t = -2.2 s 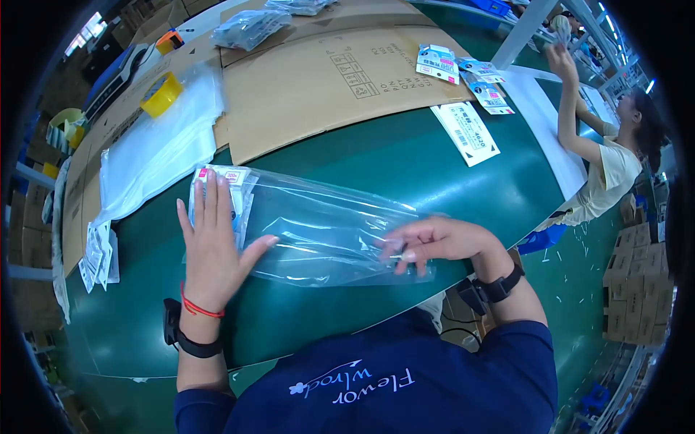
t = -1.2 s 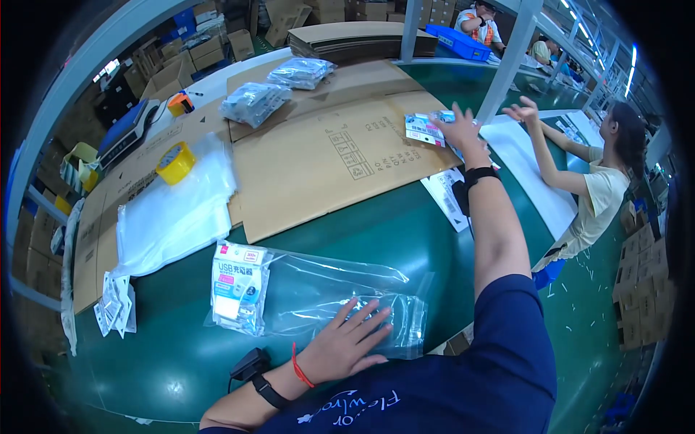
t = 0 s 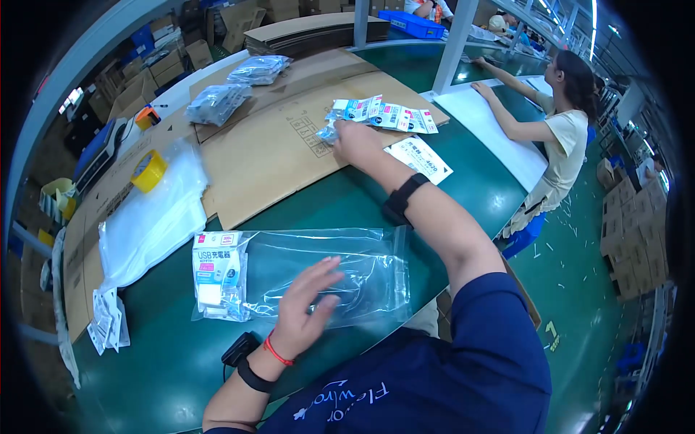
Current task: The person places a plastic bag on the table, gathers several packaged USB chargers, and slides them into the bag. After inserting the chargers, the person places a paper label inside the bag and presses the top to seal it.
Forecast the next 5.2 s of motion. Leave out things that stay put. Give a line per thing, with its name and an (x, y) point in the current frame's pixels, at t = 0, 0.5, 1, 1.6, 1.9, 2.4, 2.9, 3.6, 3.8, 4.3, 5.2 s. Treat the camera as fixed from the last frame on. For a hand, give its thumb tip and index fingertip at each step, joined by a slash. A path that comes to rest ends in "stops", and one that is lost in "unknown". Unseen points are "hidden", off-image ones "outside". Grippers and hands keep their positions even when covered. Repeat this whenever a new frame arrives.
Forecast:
packaged USB charger: (330, 131) (300, 236) (337, 279) (291, 270) (299, 292) (314, 275) (297, 275) (292, 273) (291, 272) (260, 239) (429, 151)
packaged USB charger: (356, 109) (356, 109) (341, 114) (306, 202) (309, 230) (333, 252) (315, 321) (317, 320) (317, 320) hidden hidden
packaged USB charger: (395, 117) (395, 117) (395, 117) (395, 117) (395, 117) (395, 117) (395, 117) (366, 119) (343, 141) (295, 282) (436, 212)
left hand: (344, 306)/(341, 277) (294, 263)/(312, 248) (330, 282)/(334, 271) (296, 261)/(306, 250) (297, 261)/(311, 247) (320, 279)/(304, 250) (283, 273)/(290, 245) unknown
right hand: (335, 142)/(338, 124) (323, 210)/(296, 209) (324, 133)/(334, 110) (333, 248)/(303, 220) (332, 290)/(301, 258) (344, 268)/(321, 239) (342, 312)/(307, 314) (346, 132)/(359, 115) (345, 151)/(342, 134) (327, 321)/(289, 316) (445, 205)/(434, 190)

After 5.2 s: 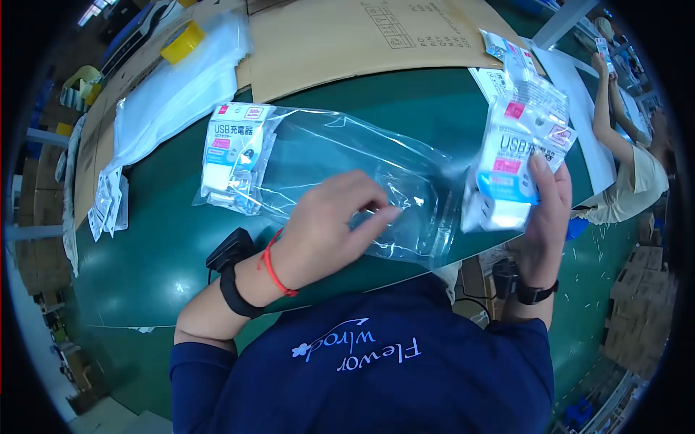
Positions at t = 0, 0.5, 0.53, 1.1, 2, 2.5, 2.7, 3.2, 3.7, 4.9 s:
packaged USB charger: (538, 92) (460, 203) (458, 197) (408, 171) (330, 124) (326, 128) hidden hidden hidden hidden
packaged USB charger: (517, 163) (487, 235) (484, 229) (448, 213) (346, 180) (323, 184) (295, 181) stops
left hand: (390, 217)/(383, 194) (409, 222)/(403, 215) (409, 224)/(404, 216) (415, 243)/(417, 234) (436, 255)/(444, 271) (432, 264)/(436, 286) (433, 273)/(436, 293) (345, 308)/(350, 283) (226, 304)/(203, 268) (225, 295)/(205, 258)
right hand: (531, 160)/(520, 137) (494, 231)/(478, 205) (491, 229)/(476, 204) (443, 199)/(430, 184) (352, 162)/(346, 152) (363, 183)/(365, 192) (343, 181)/(336, 192) (464, 218)/(448, 219) (508, 208)/(506, 178) (509, 199)/(502, 168)

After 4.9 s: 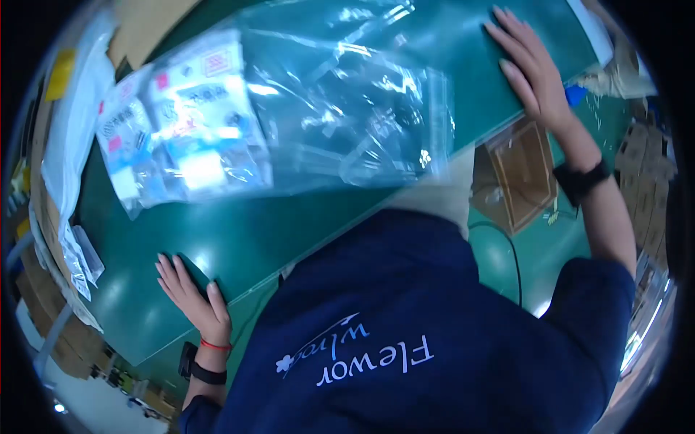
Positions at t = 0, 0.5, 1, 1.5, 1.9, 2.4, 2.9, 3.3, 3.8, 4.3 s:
bunch of packaged USB chargers: hidden hidden hidden hidden hidden hidden (266, 21) (279, 56) (254, 126) (279, 123)
left hand: (211, 282)/(174, 257) (195, 273)/(167, 252) (199, 276)/(170, 253) (201, 271)/(175, 249) (213, 261)/(188, 242) (184, 267)/(157, 242) (143, 114)/(220, 28) (158, 203)/(165, 103) (160, 219)/(164, 102) (195, 234)/(190, 127)

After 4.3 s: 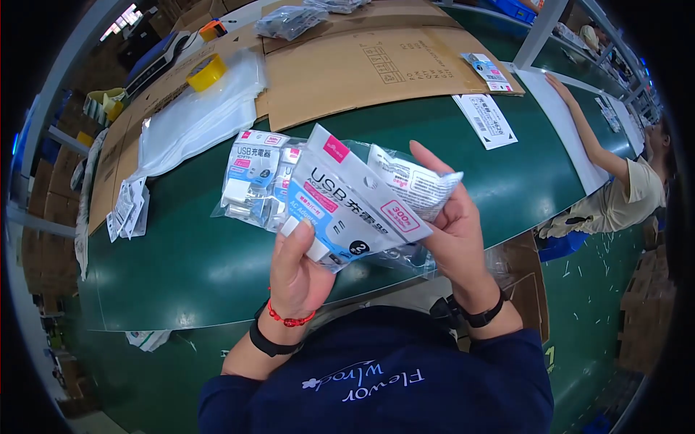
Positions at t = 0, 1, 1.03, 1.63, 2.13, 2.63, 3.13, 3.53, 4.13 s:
bunch of packaged USB chargers: (364, 201) (395, 228) (393, 230) (388, 234) (390, 234) (459, 204) (475, 235) (463, 236) (446, 259)
left hand: (306, 223)/(318, 182) (361, 239)/(343, 198) (366, 239)/(351, 199) (378, 244)/(366, 207) (365, 239)/(354, 204) (401, 233)/(388, 218) (407, 232)/(395, 228) (406, 243)/(399, 241) (408, 257)/(399, 255)
right hand: (399, 224)/(412, 147) (417, 224)/(414, 161) (415, 227)/(412, 165) (405, 213)/(401, 175) (409, 215)/(402, 179) (486, 189)/(476, 174) (487, 213)/(473, 187) (465, 211)/(453, 195) (434, 228)/(421, 207)

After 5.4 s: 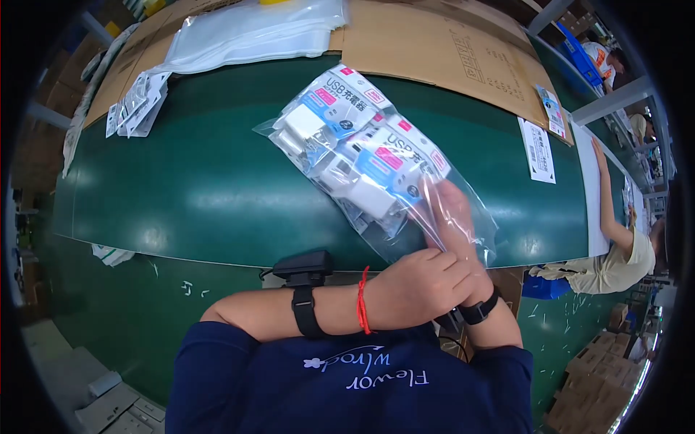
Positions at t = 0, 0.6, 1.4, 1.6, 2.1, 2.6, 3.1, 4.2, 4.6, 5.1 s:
clear plastic bag: (380, 171) (373, 171) (371, 166) (371, 166) (370, 163) (369, 160) (377, 165) (375, 163) (374, 159) (387, 164)
bunch of packaged USB chargers: (391, 174) (377, 167) (378, 161) (380, 162) (375, 158) (371, 155) (384, 153) (380, 152) (375, 146) (385, 141)
left hand: (453, 292)/(463, 280) (455, 287)/(458, 280) (458, 284)/(458, 279) (456, 283)/(456, 277) (460, 283)/(463, 274) (462, 271)/(461, 252) (372, 172)/(375, 137) (330, 128)/(320, 107) (334, 119)/(325, 97) (384, 169)/(383, 128)
right hand: (427, 180)/(415, 184) (418, 182)/(403, 175) (405, 183)/(394, 180) (415, 178)/(403, 184) (409, 198)/(394, 188) (415, 180)/(400, 181) (421, 178)/(414, 175) (417, 174)/(411, 181) (409, 162)/(400, 167) (519, 248)/(502, 242)

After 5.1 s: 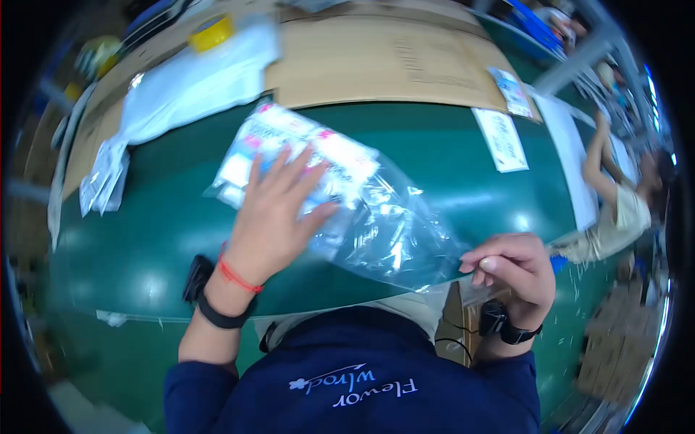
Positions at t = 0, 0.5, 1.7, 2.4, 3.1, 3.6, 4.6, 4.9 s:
white printed paper label: (501, 139) (501, 139) (533, 115) (401, 206) (473, 271) (407, 225) (341, 188) (325, 177)
left hand: (333, 207)/(326, 165) (247, 177)/(251, 143) (259, 191)/(265, 161) (346, 210)/(357, 194) (206, 188)/(213, 177) (210, 214)/(214, 204) (231, 222)/(234, 215) (233, 221)/(235, 214)
right hand: (488, 260)/(468, 257) (523, 147)/(524, 159) (539, 129)/(534, 119) (457, 227)/(456, 215) (504, 275)/(504, 281) (452, 239)/(448, 242) (395, 207)/(388, 205) (382, 199)/(371, 193)

